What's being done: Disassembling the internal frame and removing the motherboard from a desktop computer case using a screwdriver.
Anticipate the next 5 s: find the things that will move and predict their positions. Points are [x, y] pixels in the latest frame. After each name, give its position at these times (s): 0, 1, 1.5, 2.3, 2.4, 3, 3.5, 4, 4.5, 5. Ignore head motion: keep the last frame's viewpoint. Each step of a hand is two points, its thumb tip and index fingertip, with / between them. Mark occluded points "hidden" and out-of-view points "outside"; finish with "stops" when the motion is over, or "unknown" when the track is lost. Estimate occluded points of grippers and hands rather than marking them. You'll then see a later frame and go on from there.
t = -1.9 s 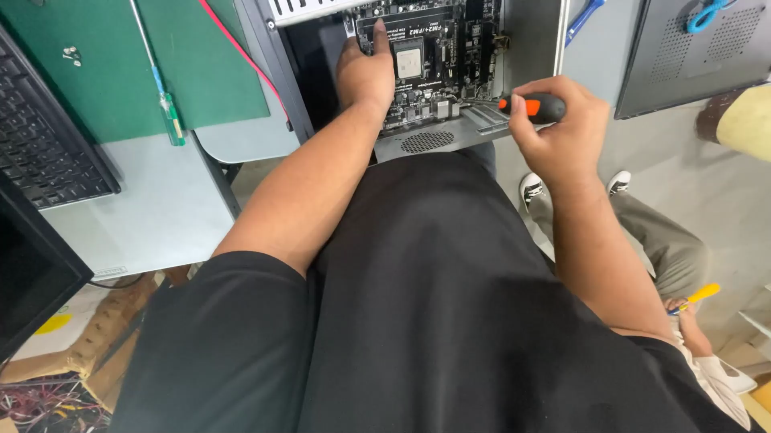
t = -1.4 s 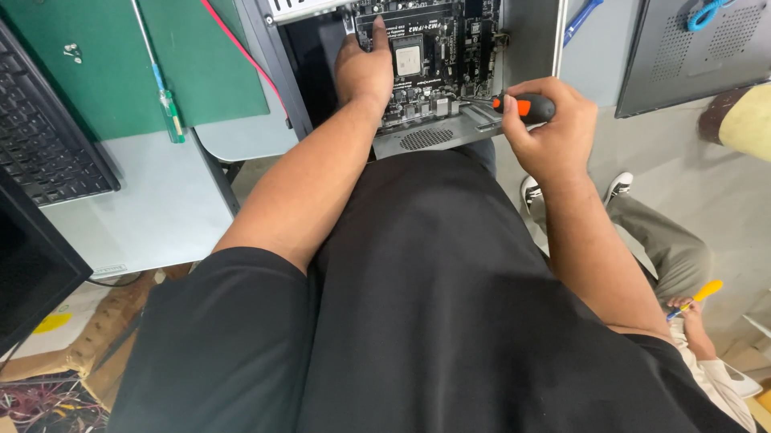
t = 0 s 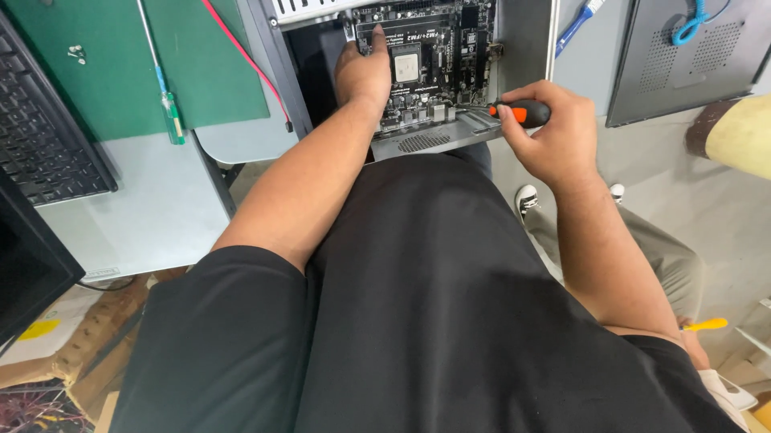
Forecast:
black and orange screwdriver: [511, 112] [510, 120] [533, 89] [526, 108] [521, 105] [515, 103] [507, 103] [516, 91] [500, 107] [513, 103]
left hand: [376, 25]/[349, 44] [379, 10]/[359, 30] [388, 12]/[369, 36] [397, 9]/[379, 40] [396, 8]/[378, 39] [388, 8]/[375, 34] [385, 6]/[361, 29] [377, 7]/[356, 28] [386, 29]/[357, 32] [393, 26]/[357, 32]
right hand: [504, 110]/[505, 104] [498, 125]/[521, 90] [513, 87]/[528, 85] [514, 120]/[508, 55] [506, 117]/[516, 67] [512, 112]/[511, 77] [511, 113]/[494, 72] [518, 106]/[513, 81] [501, 122]/[494, 104] [524, 125]/[498, 87]

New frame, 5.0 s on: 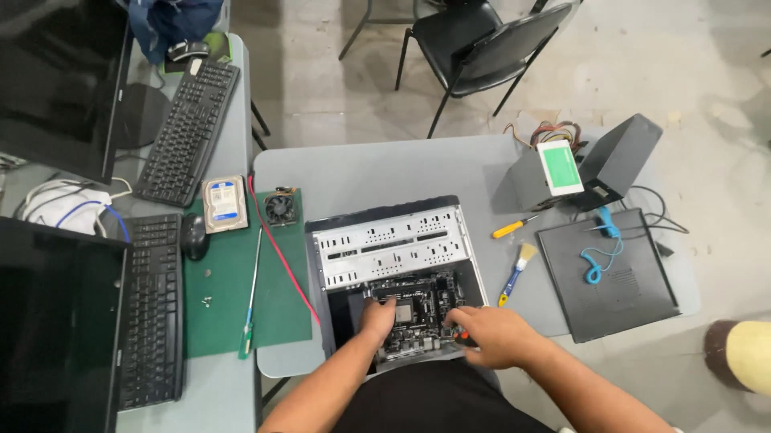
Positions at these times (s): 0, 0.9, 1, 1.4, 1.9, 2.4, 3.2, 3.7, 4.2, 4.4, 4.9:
black and orange screwdriver: [463, 337] [472, 341] [469, 345] [470, 344] [469, 338] [464, 339] [461, 322] [459, 315] [460, 321] [459, 320] [472, 329]
left hand: [391, 295]/[370, 299] [394, 300]/[373, 304] [396, 299]/[375, 304] [389, 294]/[374, 305] [375, 297]/[362, 305] [368, 298]/[356, 305] [376, 294]/[351, 302] [378, 297]/[363, 307] [380, 295]/[364, 306] [384, 297]/[368, 307] [389, 301]/[373, 306]
right hand: [472, 351]/[452, 327] [460, 342]/[472, 337] [470, 354]/[473, 337] [466, 350]/[472, 332] [459, 336]/[463, 328] [460, 349]/[459, 322] [449, 315]/[456, 320] [469, 303]/[449, 307] [453, 307]/[469, 313] [465, 296]/[455, 307] [487, 309]/[464, 325]

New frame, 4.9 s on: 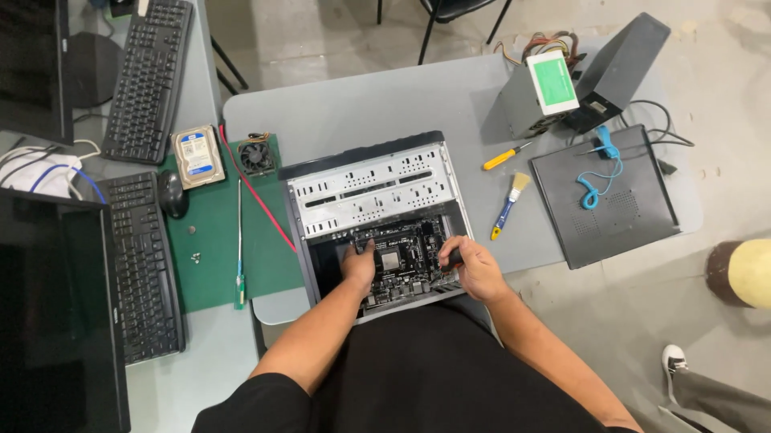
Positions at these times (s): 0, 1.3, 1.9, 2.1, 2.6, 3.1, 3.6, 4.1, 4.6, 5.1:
black and orange screwdriver: [452, 259] [435, 261] [418, 262] [415, 248] [399, 155] [377, 159] [358, 161] [442, 245] [457, 243] [464, 250]
right hand: [466, 237]/[444, 256] [437, 245]/[438, 255] [408, 271]/[422, 269] [409, 259]/[418, 260] [388, 175]/[405, 192] [361, 193]/[370, 207] [343, 188]/[356, 206] [425, 246]/[426, 248] [444, 241]/[449, 240] [449, 253]/[459, 248]

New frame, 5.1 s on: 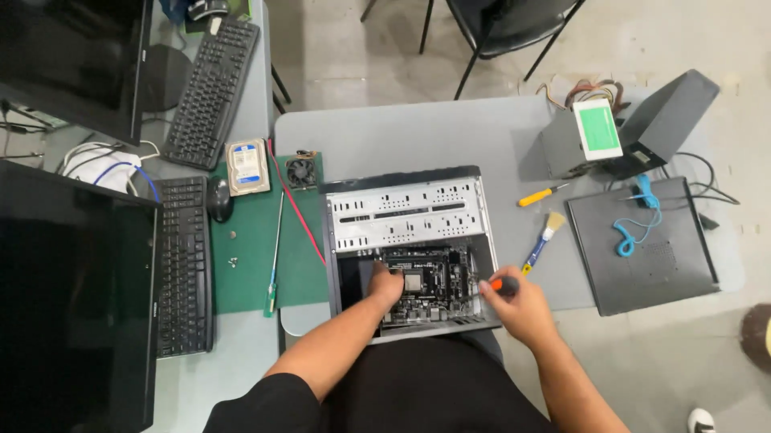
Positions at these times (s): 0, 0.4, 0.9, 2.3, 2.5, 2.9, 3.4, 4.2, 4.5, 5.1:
black and orange screwdriver: [499, 285] [485, 300] [483, 304] [471, 302] [474, 300] [475, 298] [482, 294] [497, 301] [524, 317] [494, 305]
left hand: [399, 269]/[377, 264] [407, 267]/[386, 261] [399, 271]/[378, 263] [396, 274]/[391, 274] [395, 272]/[373, 264] [395, 273]/[382, 268] [397, 272]/[387, 268] [401, 271]/[384, 271] [399, 271]/[386, 272] [395, 267]/[377, 266]
right hand: [483, 286]/[493, 282] [477, 310]/[481, 294] [471, 307]/[478, 296] [464, 300]/[474, 293] [468, 299]/[481, 278] [467, 298]/[475, 292] [474, 295]/[482, 289] [490, 302]/[491, 292] [524, 303]/[525, 312] [495, 304]/[501, 300]

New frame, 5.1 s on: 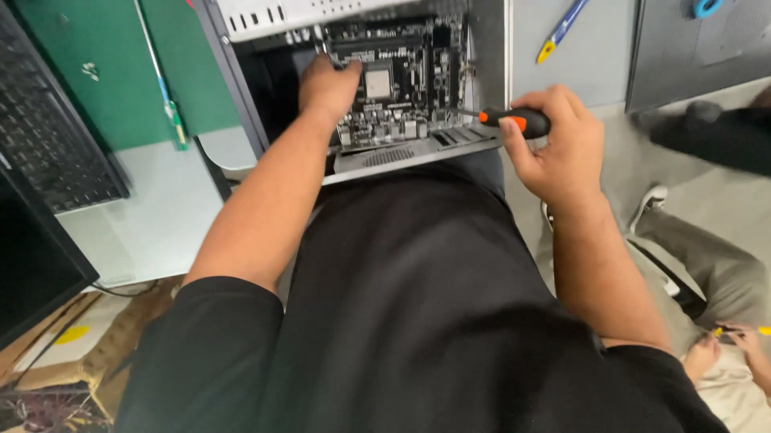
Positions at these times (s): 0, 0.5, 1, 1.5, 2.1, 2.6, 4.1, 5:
black and orange screwdriver: [506, 119] [479, 118] [474, 123] [478, 122] [480, 122] [475, 127] [459, 110] [454, 113]
left hand: [356, 59]/[330, 58] [352, 61]/[330, 62] [351, 63]/[333, 65] [352, 63]/[334, 64] [352, 61]/[332, 64] [350, 58]/[332, 60] [357, 47]/[340, 49] [356, 47]/[331, 41]
right hand: [508, 118]/[519, 110] [477, 114]/[488, 108] [475, 116]/[482, 112] [478, 116]/[486, 114] [482, 115]/[489, 114] [474, 128]/[478, 117] [458, 120]/[448, 92] [446, 114]/[462, 112]

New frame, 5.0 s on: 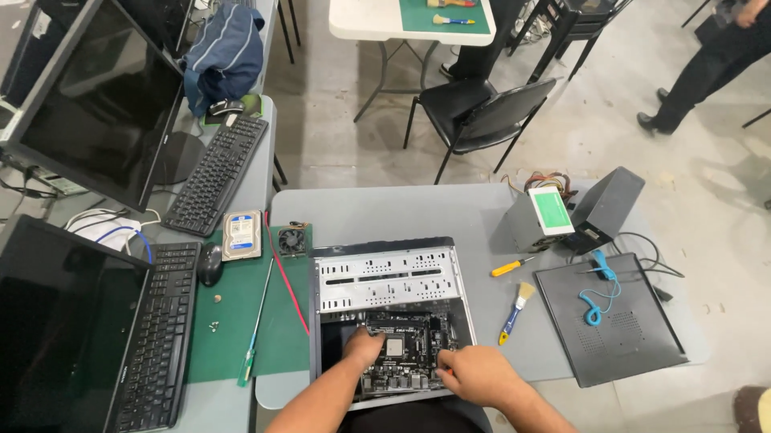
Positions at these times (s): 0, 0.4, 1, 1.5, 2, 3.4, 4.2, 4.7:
black and orange screwdriver: [446, 372] [450, 373] [449, 372] [448, 373] [446, 374] [464, 385] [489, 344] [519, 349]
left hand: [382, 331]/[365, 328] [383, 330]/[364, 326] [383, 331]/[366, 329] [383, 330]/[363, 326] [383, 331]/[368, 331] [387, 333]/[363, 332] [366, 330]/[343, 334] [366, 332]/[361, 350]
right hand: [440, 371]/[451, 372] [435, 371]/[454, 374] [441, 377]/[447, 373] [433, 380]/[445, 377] [430, 378]/[446, 378] [470, 398]/[464, 383] [486, 348]/[488, 344] [543, 332]/[540, 335]

